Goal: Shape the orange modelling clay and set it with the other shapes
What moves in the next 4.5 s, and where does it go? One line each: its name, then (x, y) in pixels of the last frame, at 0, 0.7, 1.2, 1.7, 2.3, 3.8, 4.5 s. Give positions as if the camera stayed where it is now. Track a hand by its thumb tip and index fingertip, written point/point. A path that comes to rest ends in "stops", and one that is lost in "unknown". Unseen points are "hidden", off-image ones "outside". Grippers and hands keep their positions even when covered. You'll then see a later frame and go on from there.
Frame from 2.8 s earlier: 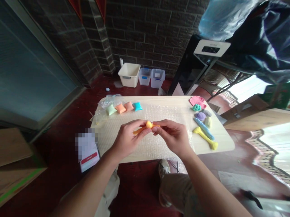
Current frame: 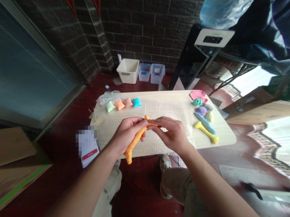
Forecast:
orange bone-shaped modelling clay: (136, 138) (148, 119) (137, 138) (136, 140) (141, 130) (139, 138) (135, 139)
left hand: (151, 120)/(150, 126) (153, 122)/(151, 120) (151, 119)/(150, 125) (152, 122)/(150, 129) (151, 119)/(149, 119) (151, 120)/(151, 122) (149, 121)/(150, 127)
right hand: (150, 128)/(145, 124) (151, 125)/(148, 119) (150, 127)/(146, 122) (149, 130)/(145, 124) (154, 121)/(151, 116) (149, 128)/(148, 118) (147, 129)/(146, 124)

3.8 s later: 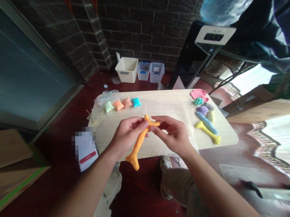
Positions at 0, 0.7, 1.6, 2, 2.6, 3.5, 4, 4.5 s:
orange bone-shaped modelling clay: (140, 140) (135, 142) (139, 139) (137, 141) (139, 131) (147, 119) (138, 133) (139, 133)
right hand: (150, 129)/(149, 120) (148, 131)/(147, 125) (149, 130)/(147, 121) (149, 130)/(146, 124) (145, 125)/(144, 121) (149, 120)/(147, 122) (149, 124)/(148, 119) (149, 126)/(147, 122)

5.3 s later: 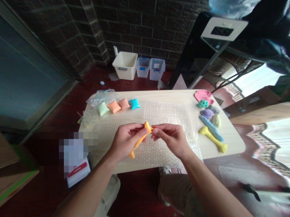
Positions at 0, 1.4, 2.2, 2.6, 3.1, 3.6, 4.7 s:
orange bone-shaped modelling clay: (141, 139) (135, 144) (141, 136) (148, 130) (152, 135) stops
left hand: (150, 129)/(150, 130) (149, 127)/(150, 130) (147, 129)/(149, 128) (150, 133)/(149, 128) (151, 136)/(153, 131) stops
right hand: (153, 131)/(150, 129) (154, 133)/(154, 129) (156, 138)/(156, 129) (159, 131)/(157, 129) (159, 128)/(156, 129) (156, 133)/(154, 132) (156, 131)/(154, 132)

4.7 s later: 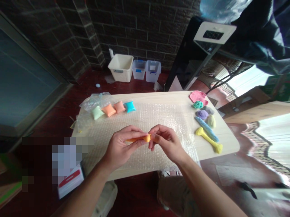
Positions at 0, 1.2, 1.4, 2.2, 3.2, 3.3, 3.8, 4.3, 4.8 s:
orange bone-shaped modelling clay: (145, 139) (135, 150) (135, 150) (132, 152) (139, 184) (137, 185) (127, 195) (128, 200) (133, 189)
left hand: (146, 139)/(149, 136) (146, 133)/(147, 134) (146, 133)/(146, 135) (145, 132)/(147, 134) (154, 152)/(155, 150) (153, 153)/(152, 149) (153, 156)/(153, 141) (156, 164)/(155, 145) (156, 159)/(150, 139)
right hand: (151, 135)/(149, 135) (148, 138)/(151, 133) (149, 135)/(153, 130) (149, 137)/(148, 134) (160, 158)/(158, 153) (163, 159)/(159, 154) (159, 173)/(158, 161) (157, 173)/(160, 166) (161, 162)/(162, 155)

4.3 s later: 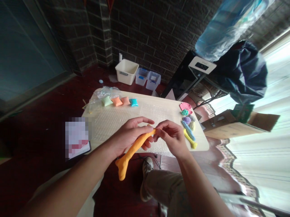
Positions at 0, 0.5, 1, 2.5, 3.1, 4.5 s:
orange bone-shaped modelling clay: (135, 146) (138, 143) (144, 139) (145, 133) (154, 123) (146, 138)
left hand: (156, 128)/(154, 123) (156, 126)/(151, 120) (160, 124)/(156, 126) (155, 120)/(155, 121) (159, 126)/(156, 124) (161, 128)/(156, 124)
right hand: (157, 130)/(157, 130) (159, 127)/(159, 127) (163, 120)/(158, 121) (157, 127)/(158, 123) (156, 128)/(155, 125) (157, 124)/(154, 123)

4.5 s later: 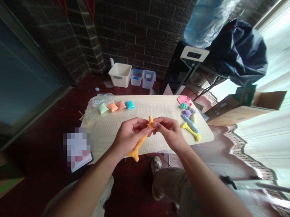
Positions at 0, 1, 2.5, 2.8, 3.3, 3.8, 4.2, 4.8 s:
orange bone-shaped modelling clay: (142, 140) (143, 136) (140, 135) (145, 124) (147, 124) (135, 141) (129, 144) (102, 152)
left hand: (155, 128)/(152, 124) (154, 126)/(152, 125) (151, 124)/(150, 124) (150, 126)/(149, 123) (152, 127)/(150, 125) (148, 125)/(147, 127) (141, 126)/(142, 129) (119, 129)/(122, 136)
right hand: (151, 124)/(149, 124) (150, 126)/(150, 122) (150, 128)/(147, 121) (150, 124)/(147, 124) (150, 124)/(148, 128) (148, 129)/(143, 126) (141, 132)/(137, 127) (119, 137)/(116, 134)

